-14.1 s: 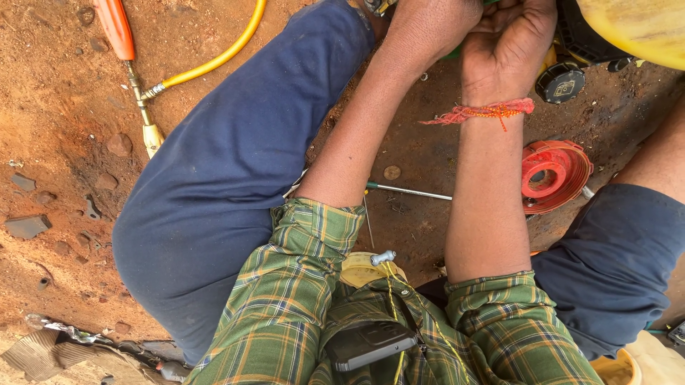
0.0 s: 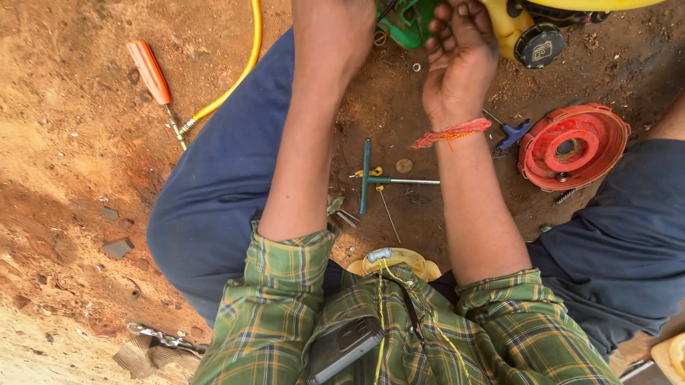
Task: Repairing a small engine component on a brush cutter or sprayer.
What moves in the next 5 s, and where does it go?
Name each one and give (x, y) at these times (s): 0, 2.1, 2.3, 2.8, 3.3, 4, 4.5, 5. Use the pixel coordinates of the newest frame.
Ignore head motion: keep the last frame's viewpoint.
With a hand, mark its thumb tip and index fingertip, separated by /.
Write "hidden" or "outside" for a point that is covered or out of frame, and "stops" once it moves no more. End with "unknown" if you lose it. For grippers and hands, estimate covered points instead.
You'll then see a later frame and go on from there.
green plastic engine part: (408, 22) (433, 15) (430, 18) (424, 29) (423, 29) hidden hidden hidden
right hand: (465, 8)/outside outside outside outside outside (463, 2)/(470, 1) (471, 10)/(474, 6) (451, 6)/(442, 17)

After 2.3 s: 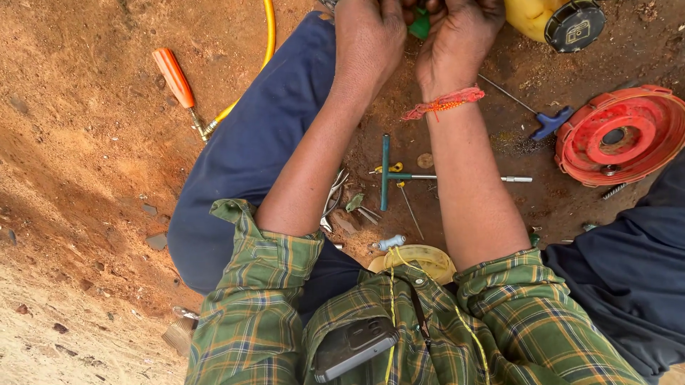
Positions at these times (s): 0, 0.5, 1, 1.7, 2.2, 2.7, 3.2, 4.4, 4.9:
left hand: outside outside outside (427, 12)/(426, 6) (426, 9)/(425, 5) (430, 12)/(430, 6) (428, 7)/(419, 15) (432, 11)/(424, 22) unknown
right hand: outside outside outside (454, 2)/(459, 1) (462, 9)/(465, 5) (442, 8)/(431, 20) (453, 4)/(451, 12) (448, 5)/(446, 26) (438, 18)/(441, 25)

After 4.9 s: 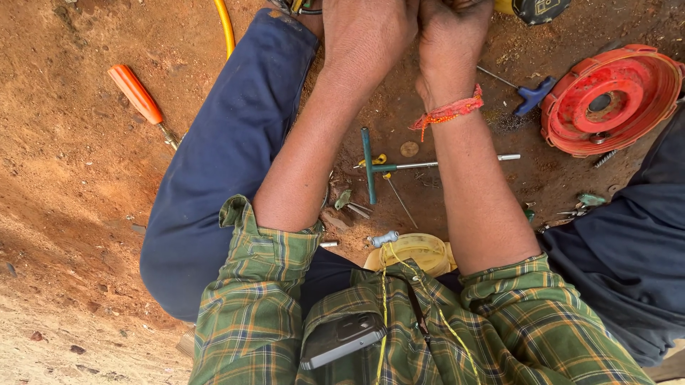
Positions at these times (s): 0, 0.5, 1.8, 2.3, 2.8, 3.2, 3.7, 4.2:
green plastic engine part: hidden hidden hidden (411, 12) (407, 2) (402, 7) (411, 2) outside
right hand: outside/(421, 1) outside/(417, 2) outside outside outside outside outside outside

